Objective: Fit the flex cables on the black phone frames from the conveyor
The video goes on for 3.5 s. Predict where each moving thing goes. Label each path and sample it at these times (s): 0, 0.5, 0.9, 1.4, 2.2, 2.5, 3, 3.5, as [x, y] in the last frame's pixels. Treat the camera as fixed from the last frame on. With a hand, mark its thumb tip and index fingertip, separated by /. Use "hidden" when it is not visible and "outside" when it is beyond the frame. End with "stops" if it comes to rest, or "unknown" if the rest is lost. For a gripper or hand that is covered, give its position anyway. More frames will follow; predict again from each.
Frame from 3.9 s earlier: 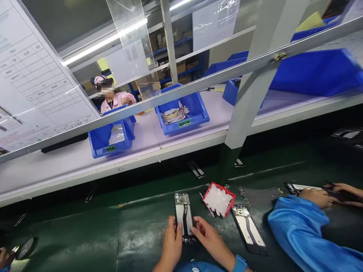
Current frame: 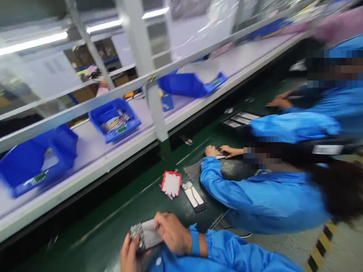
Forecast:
black phone frame with flex cable: [147, 235] [157, 236] [156, 236] [158, 235] [145, 234] [147, 234] [151, 231] [155, 231]
right hand: [154, 227]/[153, 227] [156, 237]/[151, 236] [156, 238]/[151, 239] [157, 241]/[150, 240] [160, 223]/[154, 218] [164, 219]/[157, 208] [161, 220]/[158, 203] [153, 233]/[156, 208]

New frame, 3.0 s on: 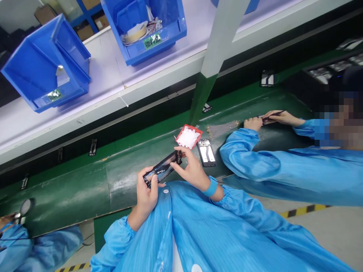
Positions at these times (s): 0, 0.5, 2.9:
black phone frame with flex cable: [163, 168] [166, 169] [154, 181]
right hand: [174, 162]/[174, 149] [164, 170]/[172, 152] [149, 172]/[146, 167]

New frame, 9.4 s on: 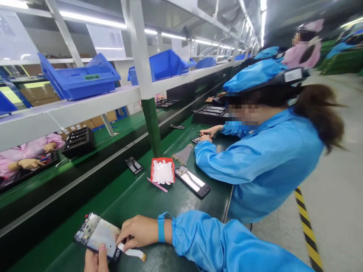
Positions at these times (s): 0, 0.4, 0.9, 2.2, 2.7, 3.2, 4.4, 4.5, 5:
black phone frame with flex cable: [100, 236] [102, 234] [97, 243] [111, 245] [111, 244] [100, 241] [110, 239] [106, 240] [116, 243]
left hand: [108, 238]/[104, 236] [111, 240]/[109, 236] [113, 241]/[105, 236] [124, 245]/[119, 235] [123, 244]/[119, 235] [108, 240]/[104, 236] [119, 250]/[110, 244] [115, 247]/[107, 242] [116, 245]/[112, 232]
right hand: [120, 250]/[117, 242] [123, 242]/[125, 243] [146, 200]/[136, 193] [127, 243]/[123, 244] [127, 244]/[122, 245] [130, 225]/[123, 222] [121, 242]/[125, 211] [122, 240]/[125, 210] [132, 227]/[130, 229]

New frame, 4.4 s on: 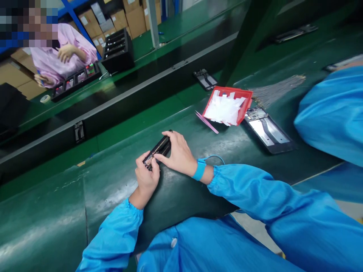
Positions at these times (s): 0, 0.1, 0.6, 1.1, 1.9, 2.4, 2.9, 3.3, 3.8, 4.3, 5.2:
black phone frame with flex cable: [158, 152] [153, 151] [160, 157] [155, 169] [155, 170] [134, 163] [128, 125] [139, 113] stops
black phone frame with flex cable: [79, 131] [79, 131] [79, 131] [79, 131] [79, 131] [79, 131] [79, 131] [90, 125] [136, 133] [144, 151] [145, 144]
left hand: [154, 159]/[146, 153] [151, 156]/[143, 150] [152, 155]/[148, 145] [163, 160]/[157, 152] [162, 160]/[157, 156] [144, 151]/[140, 146] [131, 128]/[130, 126] [104, 128]/[96, 126] [146, 145]/[138, 141] [156, 158]/[153, 155] [155, 154]/[151, 147]
right hand: [155, 154]/[162, 133] [156, 153]/[161, 133] [166, 147]/[163, 148] [159, 157]/[160, 153] [162, 161]/[160, 158] [157, 164]/[156, 158] [155, 154]/[155, 149] [153, 158]/[153, 157] [157, 153]/[155, 153] [165, 150]/[170, 151] [161, 158]/[162, 158]

